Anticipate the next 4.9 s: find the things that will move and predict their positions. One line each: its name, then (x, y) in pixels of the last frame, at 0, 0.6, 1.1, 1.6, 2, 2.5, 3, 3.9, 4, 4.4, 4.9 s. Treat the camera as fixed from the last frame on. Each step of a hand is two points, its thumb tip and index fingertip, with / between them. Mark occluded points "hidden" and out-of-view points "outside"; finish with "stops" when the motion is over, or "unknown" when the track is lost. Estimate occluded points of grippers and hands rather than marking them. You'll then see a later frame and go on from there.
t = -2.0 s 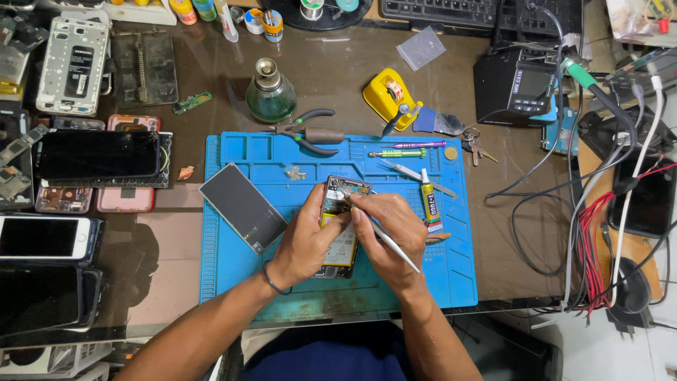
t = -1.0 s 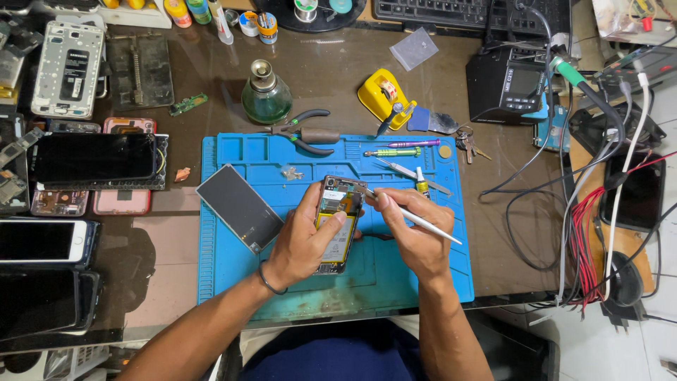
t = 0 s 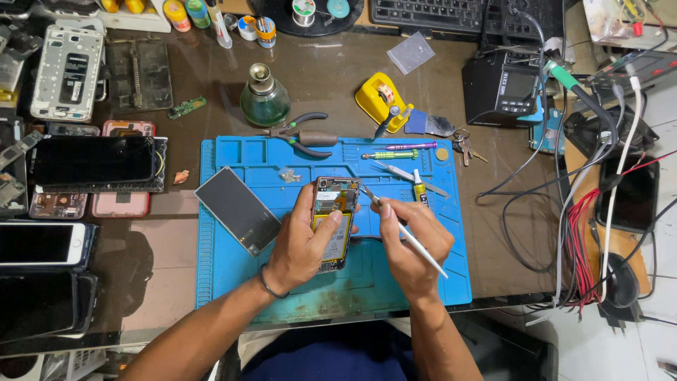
silver craft knife: (405, 233) (378, 241) (381, 237) (390, 238) (403, 250) (406, 200) (401, 212) (372, 249) (370, 248) stops
left hand: (342, 214)/(345, 189) (336, 214)/(339, 191) (335, 211)/(336, 187) (338, 212)/(338, 183) (329, 209)/(324, 175) (351, 225)/(353, 196) (347, 223)/(351, 194) (335, 212)/(335, 192) stops
right hand: (389, 205)/(379, 199) (352, 212)/(350, 202) (359, 208)/(357, 199) (372, 206)/(370, 201) (380, 213)/(366, 222) (369, 193)/(382, 167) (379, 187)/(372, 185) (364, 222)/(354, 206) (361, 220)/(351, 206) stops

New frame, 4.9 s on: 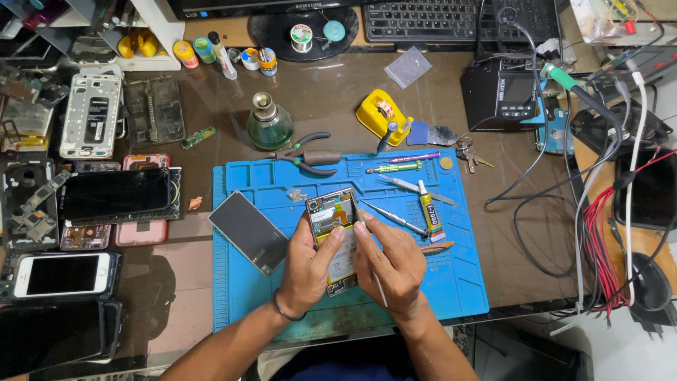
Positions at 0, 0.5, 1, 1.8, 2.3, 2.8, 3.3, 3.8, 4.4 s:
opened smartphone with yellow-edged battery: (337, 242) (337, 242) (337, 241) (334, 240) (334, 239) (332, 236) (326, 233) stops
silver craft knife: (371, 261) (371, 263) (369, 261) (365, 260) (363, 259) (357, 257) (345, 257) stops
left hand: (339, 228)/(339, 207) (338, 227)/(337, 206) (339, 227)/(339, 207) (338, 230)/(334, 206) (338, 232)/(330, 205) (337, 231)/(329, 203) (329, 230)/(321, 205) (329, 230)/(311, 191) (327, 233)/(313, 194)
right hand: (362, 236)/(350, 226) (363, 239)/(353, 227) (360, 237)/(352, 224) (355, 235)/(354, 225) (352, 237)/(352, 226) (348, 242)/(348, 223) (336, 244)/(338, 224) (334, 240)/(334, 223) (336, 244)/(335, 219)

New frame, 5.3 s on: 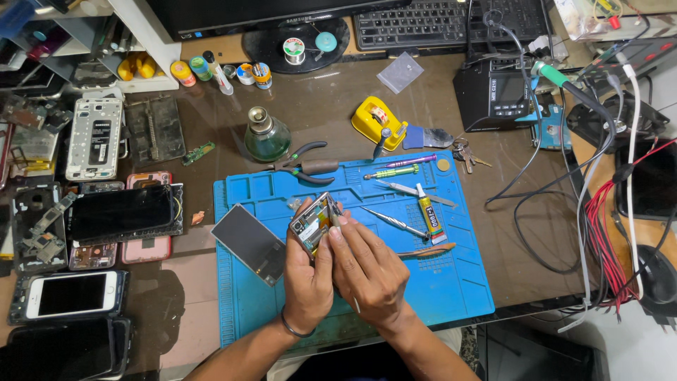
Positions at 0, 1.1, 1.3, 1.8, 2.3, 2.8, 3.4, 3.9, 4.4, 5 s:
opened smartphone with yellow-edged battery: (323, 241) (321, 243) (322, 244) (326, 246) (326, 244) (338, 256) (337, 261) (324, 246) (351, 346) (357, 260)
silver craft knife: (343, 264) (341, 267) (342, 271) (345, 276) (348, 285) (397, 253) (399, 247) (395, 255) (419, 305) (414, 213)
left hand: (326, 239)/(312, 204) (325, 244)/(311, 207) (324, 245)/(306, 207) (328, 247)/(308, 208) (324, 244)/(300, 206) (337, 246)/(331, 210) (337, 255)/(336, 217) (314, 244)/(312, 206) (356, 362)/(317, 340) (324, 210)/(358, 243)
right hand: (333, 251)/(332, 232) (332, 251)/(330, 234) (333, 255)/(331, 235) (337, 260)/(337, 241) (343, 266)/(340, 250) (384, 262)/(375, 239) (386, 245)/(371, 238) (372, 267)/(373, 241) (398, 319)/(403, 295) (394, 228)/(390, 210)

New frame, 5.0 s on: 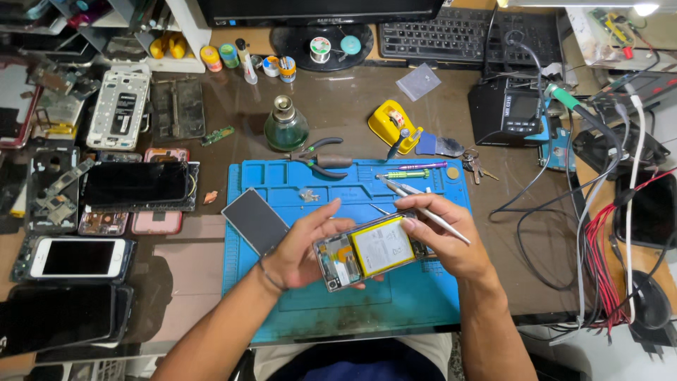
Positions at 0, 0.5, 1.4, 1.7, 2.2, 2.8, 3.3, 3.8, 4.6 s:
opened smartphone with yellow-edged battery: (366, 252) (339, 224) (315, 210) (313, 209) (310, 210) (318, 215) (321, 218) (322, 218) (332, 230)
silver craft knife: (425, 212) (445, 188) (351, 250) (348, 254) (344, 267) (348, 261) (342, 266) (346, 263) (370, 263)
left hand: (340, 198)/(368, 236) (319, 186)/(367, 190) (279, 181)/(317, 160) (275, 181)/(314, 160) (274, 182)/(311, 160) (285, 182)/(327, 166) (290, 183)/(332, 170) (294, 184)/(334, 171) (311, 188)/(352, 181)
right hand: (405, 224)/(402, 207) (421, 264)/(433, 179) (350, 245)/(327, 235) (345, 248)/(321, 238) (342, 263)/(320, 256) (348, 256)/(325, 250) (344, 262)/(318, 258) (344, 262)/(325, 259) (364, 264)/(350, 263)

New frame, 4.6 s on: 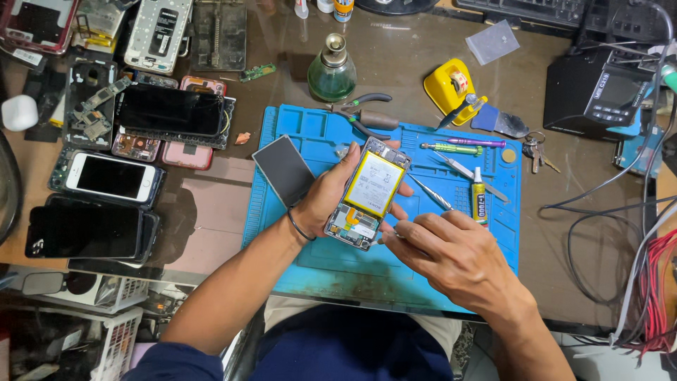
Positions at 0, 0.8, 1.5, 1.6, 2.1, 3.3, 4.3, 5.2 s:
opened smartphone with yellow-edged battery: (368, 194) (369, 193) (402, 242) (431, 249) (397, 218) (388, 219) (383, 232) (390, 239)
silver craft knife: (407, 237) (409, 235) (488, 203) (522, 218) (462, 234) (400, 246) (410, 254) (452, 264)
left hand: (354, 144)/(399, 144) (356, 143)/(401, 145) (403, 172)/(453, 188) (408, 169)/(472, 193) (340, 174)/(381, 175) (337, 180)/(377, 188) (341, 170)/(383, 191) (357, 166)/(402, 192)
right hand: (399, 237)/(385, 233) (409, 236)/(386, 230) (460, 202)/(454, 206) (494, 209)/(486, 225) (449, 231)/(447, 242) (396, 237)/(375, 221) (409, 258)/(393, 245) (432, 258)/(423, 252)

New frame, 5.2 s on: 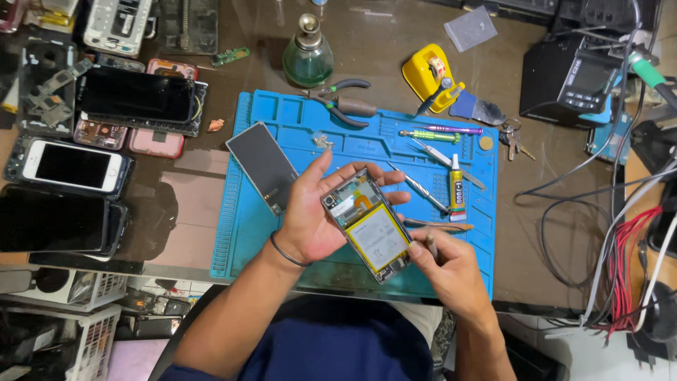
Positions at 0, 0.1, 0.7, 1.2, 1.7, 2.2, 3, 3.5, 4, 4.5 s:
opened smartphone with yellow-edged battery: (368, 225) (372, 226) (376, 236) (379, 240) (376, 237) (360, 215) (361, 205) (356, 201) (360, 203) (364, 202)
silver craft knife: (432, 250) (434, 247) (421, 236) (413, 221) (411, 229) (389, 244) (392, 261) (387, 269) (403, 265) (369, 287)
left hand: (333, 150)/(379, 176) (340, 158)/(387, 172) (346, 191)/(383, 170) (353, 195)/(389, 175) (352, 190)/(387, 171) (332, 168)/(368, 149) (329, 160)/(366, 143) (323, 157)/(360, 139) (326, 158)/(364, 140) (331, 157)/(366, 141)
right hand: (411, 245)/(403, 239) (416, 246)/(411, 248) (410, 238)/(409, 219) (400, 214)/(390, 199) (405, 215)/(384, 200) (389, 240)/(368, 225) (390, 264)/(372, 245) (384, 269)/(368, 251) (401, 259)/(375, 246) (369, 258)/(357, 247)

